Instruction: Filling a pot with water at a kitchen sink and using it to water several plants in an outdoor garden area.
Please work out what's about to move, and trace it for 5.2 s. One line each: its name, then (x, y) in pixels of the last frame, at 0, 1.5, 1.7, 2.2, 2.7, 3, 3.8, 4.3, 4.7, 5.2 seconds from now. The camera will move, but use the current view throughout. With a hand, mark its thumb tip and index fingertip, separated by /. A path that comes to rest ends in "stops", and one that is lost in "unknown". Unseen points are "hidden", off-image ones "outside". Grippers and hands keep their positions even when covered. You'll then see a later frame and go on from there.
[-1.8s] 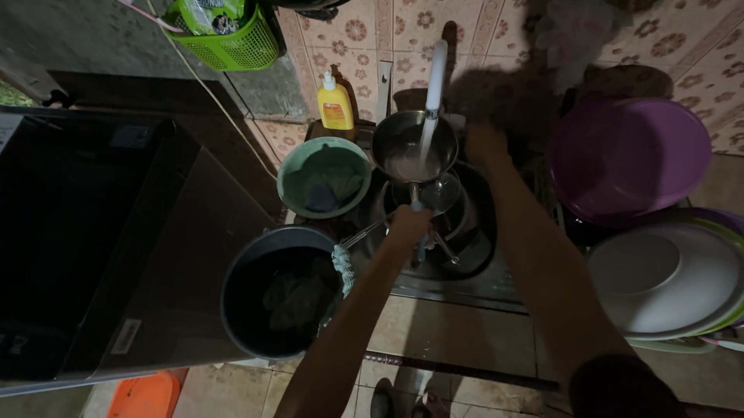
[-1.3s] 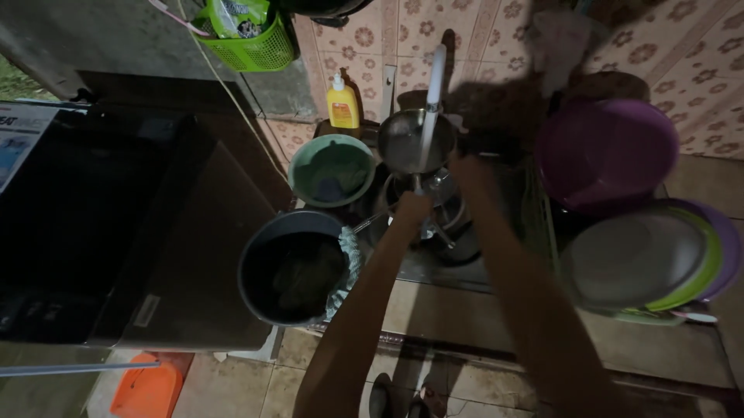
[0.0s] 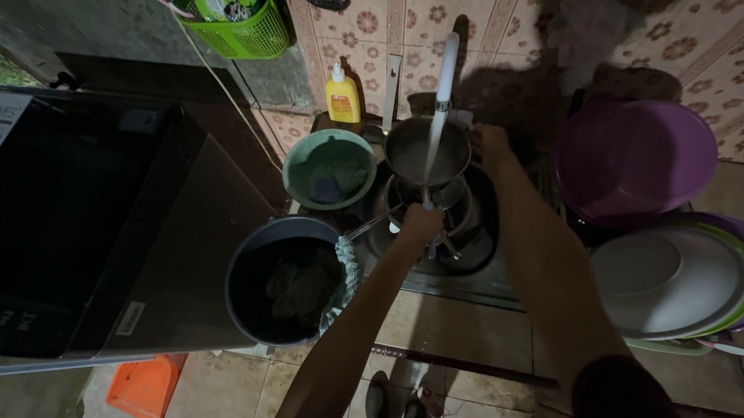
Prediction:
steel saucepan with blue handle: (428, 152) (432, 149) (429, 147) (430, 146) (430, 146) (434, 146) (422, 141) (424, 143) (378, 139) (205, 172)
left hand: (443, 211)/(439, 221) (443, 211)/(441, 218) (440, 210)/(437, 217) (441, 209)/(437, 216) (443, 208)/(439, 214) (445, 210)/(440, 217) (439, 211)/(430, 224) (448, 204)/(429, 215) (387, 203)/(380, 206) (207, 212)/(158, 195)
right hand: (476, 123)/(470, 126) (472, 125)/(462, 130) (472, 125)/(465, 128) (480, 119)/(476, 123) (483, 119)/(476, 123) (487, 116)/(476, 120) (442, 172)/(429, 182) (408, 180)/(402, 182) (387, 211)/(383, 205) (232, 213)/(238, 219)

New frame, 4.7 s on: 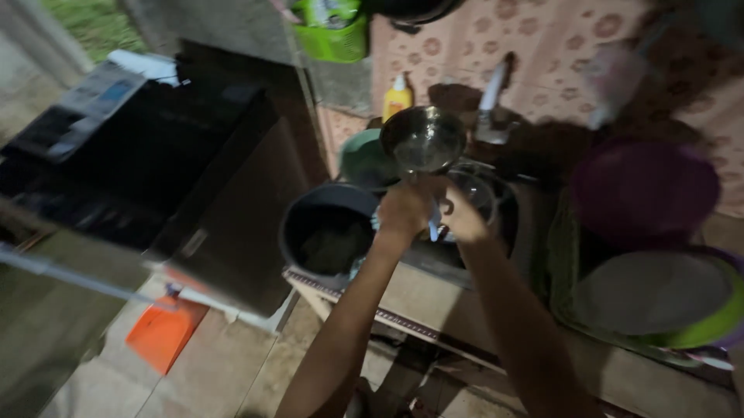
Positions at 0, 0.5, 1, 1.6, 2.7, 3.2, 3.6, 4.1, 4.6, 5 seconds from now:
steel saucepan with blue handle: (423, 140) (283, 139) (37, 193) outside outside outside outside outside outside outside
left hand: (420, 195)/(414, 198) (276, 170)/(241, 151) (27, 251)/outside outside outside outside (51, 11)/(72, 20) outside outside outside
right hand: (419, 203)/(416, 198) (294, 176)/(298, 182) (68, 225)/(79, 225) outside outside (18, 61)/(17, 65) (81, 24)/(78, 25) outside outside outside

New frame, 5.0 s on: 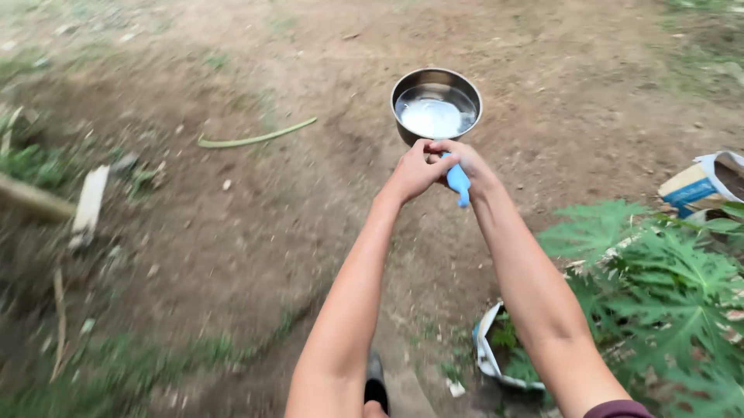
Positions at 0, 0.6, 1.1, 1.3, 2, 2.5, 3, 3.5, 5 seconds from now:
steel saucepan with blue handle: (436, 106) outside outside outside outside outside outside outside outside
left hand: (457, 160)/(439, 149) (507, 37)/(498, 37) outside outside outside outside outside outside outside
right hand: (437, 144)/(432, 149) (491, 42)/(485, 44) outside outside outside outside outside outside outside

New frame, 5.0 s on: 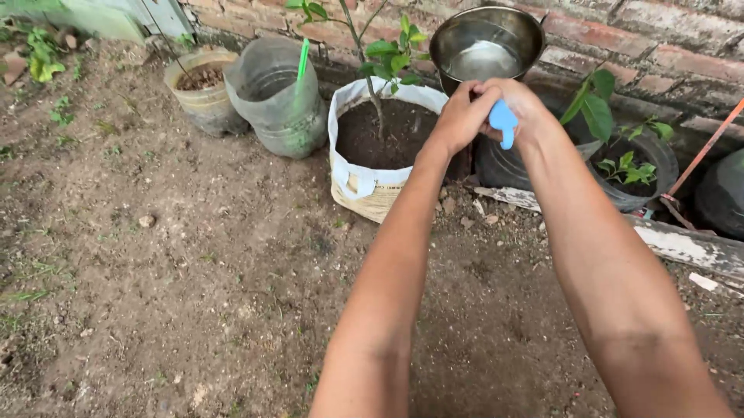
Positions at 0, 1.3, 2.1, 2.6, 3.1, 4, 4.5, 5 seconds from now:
steel saucepan with blue handle: (487, 49) (485, 50) (474, 68) (478, 57) (474, 58) (479, 59) (479, 59) (480, 52)
left hand: (495, 89)/(482, 83) (490, 88)/(483, 87) (480, 107)/(476, 105) (481, 100)/(478, 97) (477, 104)/(476, 99) (474, 98)/(478, 99) (483, 99)/(473, 101) (473, 97)/(478, 102)
right hand: (480, 83)/(474, 88) (479, 83)/(471, 89) (466, 104)/(460, 109) (470, 100)/(464, 103) (468, 101)/(462, 106) (471, 100)/(463, 107) (464, 100)/(467, 110) (467, 99)/(479, 104)

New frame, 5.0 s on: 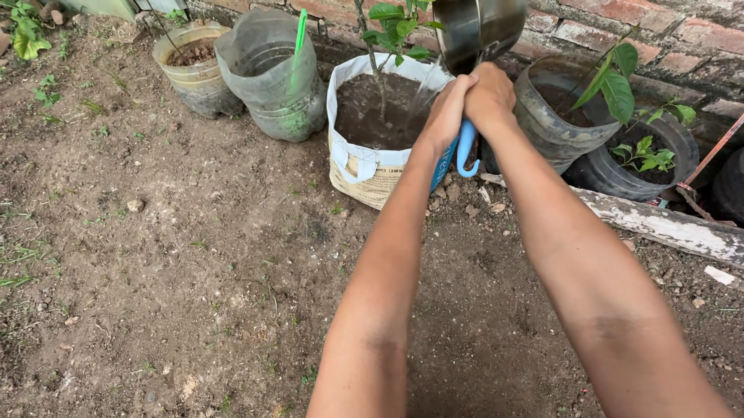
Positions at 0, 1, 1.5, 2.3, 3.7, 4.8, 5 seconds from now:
steel saucepan with blue handle: (479, 29) outside hidden hidden hidden outside outside
left hand: (470, 76)/(476, 82) (514, 30)/(495, 87) unknown
right hand: (464, 80)/(477, 86) (485, 62)/(473, 73) unknown

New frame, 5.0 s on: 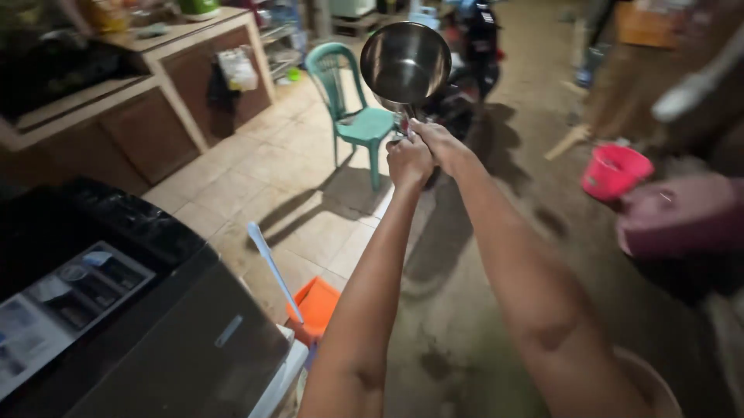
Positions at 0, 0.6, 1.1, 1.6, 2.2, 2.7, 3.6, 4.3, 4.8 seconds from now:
steel saucepan with blue handle: (406, 65) (249, 58) (97, 45) outside outside outside outside outside outside
left hand: (413, 129)/(407, 139) (277, 92)/(282, 110) (147, 73)/(152, 83) (16, 109)/(18, 117) outside outside outside outside outside
right hand: (414, 118)/(409, 134) (276, 91)/(276, 100) (155, 79)/(148, 82) (30, 75)/(26, 84) outside outside outside outside outside

